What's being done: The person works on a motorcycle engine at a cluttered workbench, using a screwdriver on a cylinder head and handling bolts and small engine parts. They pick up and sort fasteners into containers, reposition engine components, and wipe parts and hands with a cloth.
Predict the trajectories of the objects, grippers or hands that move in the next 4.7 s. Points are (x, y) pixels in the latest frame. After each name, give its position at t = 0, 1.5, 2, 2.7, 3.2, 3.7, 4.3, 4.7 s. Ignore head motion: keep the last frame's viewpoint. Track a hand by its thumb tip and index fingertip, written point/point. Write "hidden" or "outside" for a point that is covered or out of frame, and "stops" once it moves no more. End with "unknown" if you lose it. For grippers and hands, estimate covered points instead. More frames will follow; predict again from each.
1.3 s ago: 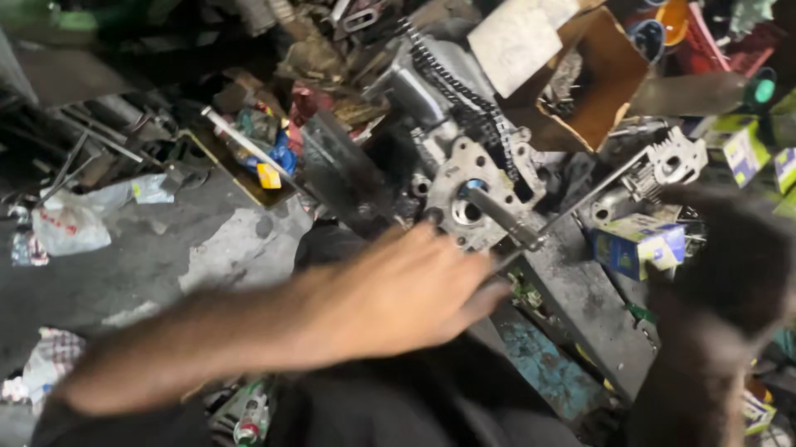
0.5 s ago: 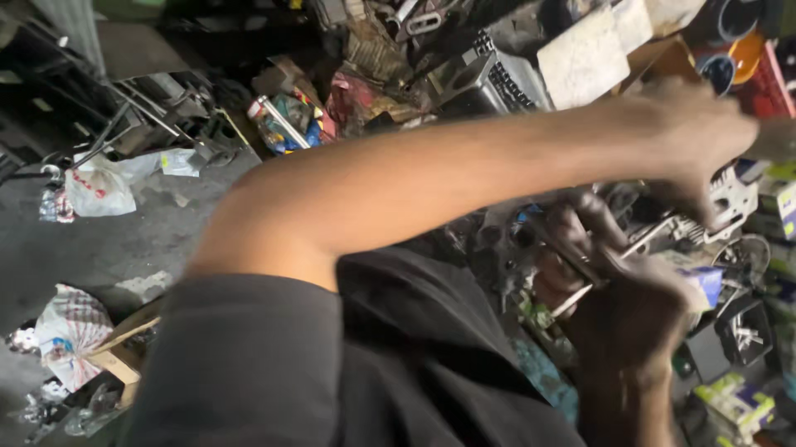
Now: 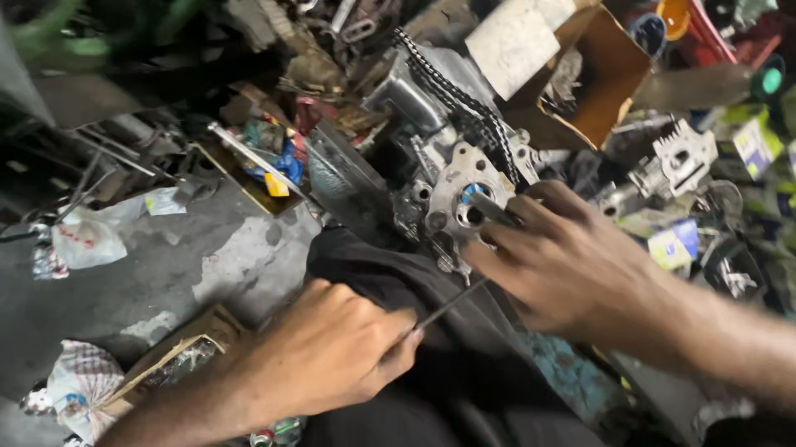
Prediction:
metal T-handle tool with blue collar: (507, 223) (512, 244) (536, 240) (507, 251) (521, 243) (510, 244) (553, 258) (510, 236)
left hand: (416, 336)/(394, 332) (464, 337)/(431, 255) (675, 150)/(620, 93) (471, 364)/(448, 240) (715, 140)/(630, 94) (439, 343)/(414, 281) (671, 187)/(656, 137) (524, 277)/(496, 275)
right hand: (514, 299)/(485, 248) (504, 303)/(476, 265) (620, 225)/(594, 189) (511, 315)/(491, 285) (604, 254)/(582, 198) (504, 265)/(510, 202) (576, 242)/(521, 234) (578, 304)/(568, 271)

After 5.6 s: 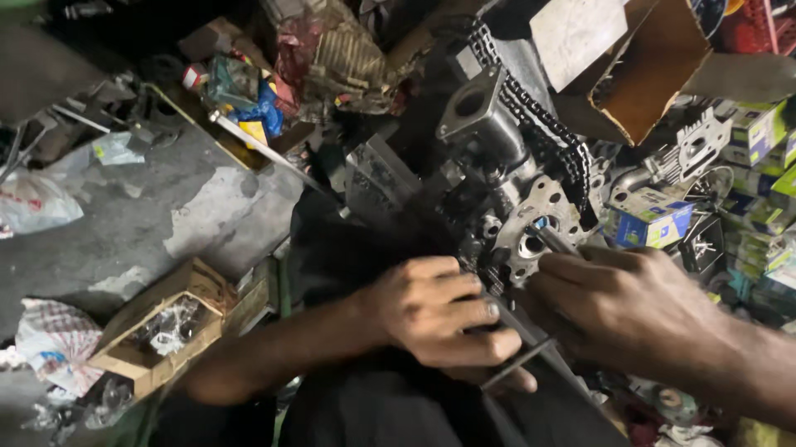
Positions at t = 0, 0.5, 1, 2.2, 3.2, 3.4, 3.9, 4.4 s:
metal T-handle tool with blue collar: (570, 261) (576, 266) (584, 268) (570, 255) (567, 247) (553, 248) (556, 266) (565, 245)
left hand: (508, 366)/(491, 326) (714, 195)/(694, 184) (565, 324)/(532, 301) (556, 346)/(512, 323) (764, 190)/(700, 119) (526, 301)/(489, 294) (545, 359)/(547, 277) (739, 186)/(675, 99)
right hand: (561, 334)/(537, 289) (644, 262)/(598, 233) (632, 326)/(669, 301) (650, 289)/(673, 268) (693, 252)/(671, 218) (668, 307)/(690, 267) (538, 336)/(535, 310) (653, 242)/(641, 206)

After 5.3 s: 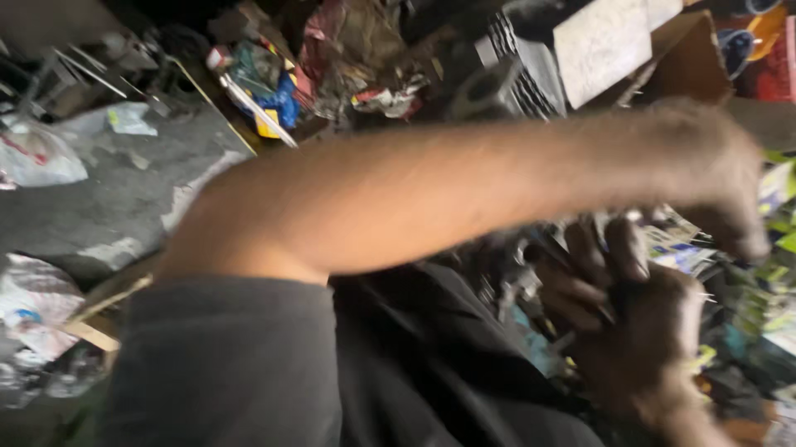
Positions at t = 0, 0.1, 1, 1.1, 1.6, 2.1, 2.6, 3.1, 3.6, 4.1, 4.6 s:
metal T-handle tool with blue collar: (578, 276) (583, 280) (591, 274) (576, 282) (568, 272) (576, 285) (582, 266) (646, 350) (596, 275) (575, 243) (594, 278)
left hand: (746, 256)/(703, 182) (769, 250)/(738, 158) (624, 221)/(633, 181) (743, 240)/(716, 161) (493, 351)/(465, 332) (581, 299)/(595, 271) (751, 190)/(706, 194) (278, 154)/(270, 145) (301, 163)/(284, 147) (365, 119)/(344, 92) (333, 112)/(314, 104)
right hand: (639, 284)/(606, 248) (649, 287)/(625, 250) (544, 336)/(512, 289) (608, 283)/(569, 234) (614, 329)/(621, 297) (549, 362)/(530, 324) (674, 359)/(641, 299) (719, 428)/(779, 348) (776, 369)/outside (588, 267)/(578, 243) (610, 282)/(618, 280)

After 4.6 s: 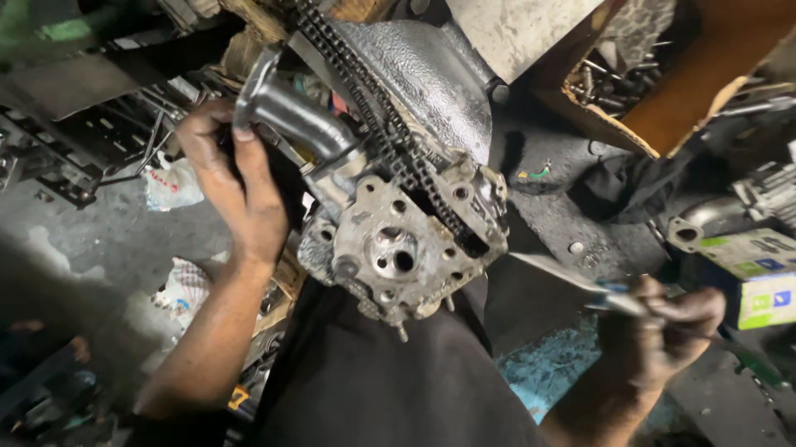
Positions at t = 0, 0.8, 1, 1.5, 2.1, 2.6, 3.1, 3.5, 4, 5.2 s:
metal T-handle tool with blue collar: (624, 304) (497, 298) (525, 301) (519, 320) (498, 326) (453, 276) (526, 281) (443, 286) (428, 288) (486, 269)
left hand: (242, 131)/(237, 126) (280, 111)/(262, 96) (287, 108)/(271, 98) (298, 115)/(281, 108) (300, 114)/(282, 107) (295, 113)/(280, 107) (311, 127)/(291, 112) (304, 113)/(280, 96) (453, 320)/(424, 292) (728, 224)/(587, 147)
right hand: (646, 312)/(665, 309) (583, 363)/(520, 325) (588, 361)/(535, 316) (539, 355)/(516, 322) (522, 349)/(480, 291) (510, 300)/(393, 264) (527, 344)/(545, 334) (464, 308)/(451, 240) (530, 377)/(418, 367) (624, 341)/(602, 225)

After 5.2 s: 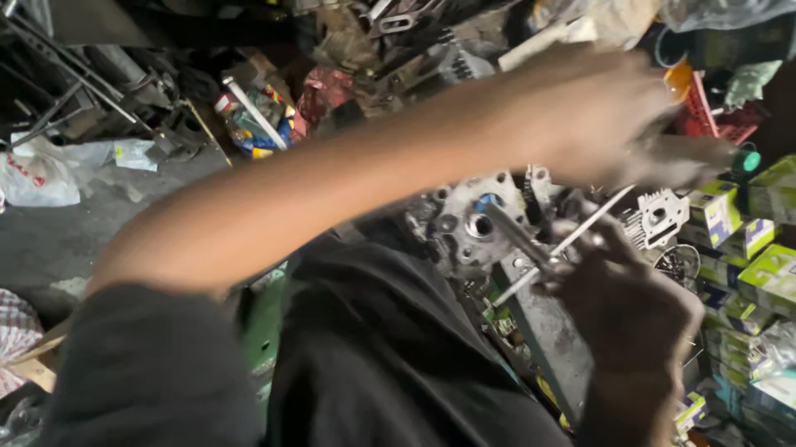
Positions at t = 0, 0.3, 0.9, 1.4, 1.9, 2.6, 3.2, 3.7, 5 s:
metal T-handle tool with blue collar: (525, 241) (518, 235) (534, 270) (516, 240) (515, 236) (512, 238) (529, 255) (511, 234) (504, 232)
left hand: (693, 190)/(606, 159) (454, 326)/(436, 299) (691, 212)/(665, 158) (467, 308)/(424, 304) (488, 253)/(507, 218) (463, 297)/(474, 269) (640, 158)/(644, 125) (536, 292)/(472, 275) (438, 336)/(391, 319)
right hand: (633, 268)/(606, 208) (547, 306)/(508, 273) (534, 272)/(520, 247) (591, 311)/(605, 256) (490, 314)/(471, 273) (589, 307)/(622, 234) (548, 257)/(515, 234) (629, 283)/(668, 240) (550, 310)/(529, 271)

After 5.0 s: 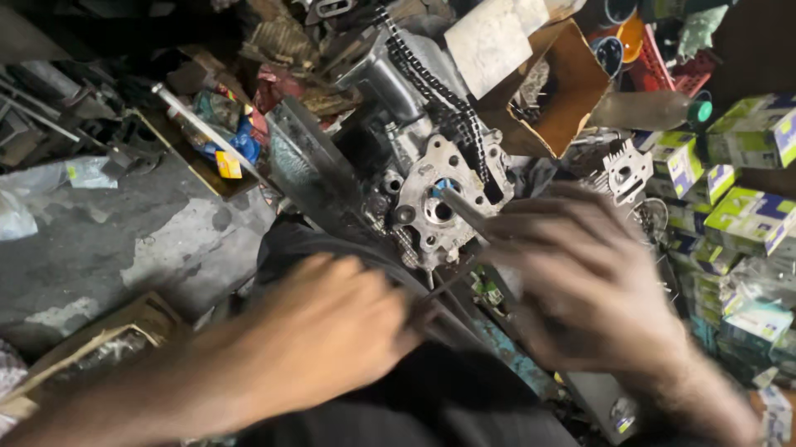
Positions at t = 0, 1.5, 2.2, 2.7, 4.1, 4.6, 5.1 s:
metal T-handle tool with blue collar: (475, 219) (471, 246) (506, 233) (473, 246) hidden (532, 261) (502, 299)
left hand: (421, 335)/(371, 323) (413, 341)/(396, 240) (567, 210)/(454, 167) (419, 357)/(410, 258) (526, 140)/(523, 85) (663, 121)/(709, 104) (312, 249)/(308, 251)
right hand: (531, 294)/(505, 259) (470, 311)/(480, 283) (614, 243)/(625, 198) (465, 300)/(473, 281) (509, 283)/(509, 273) (633, 347)/(622, 295) (501, 313)/(496, 309)

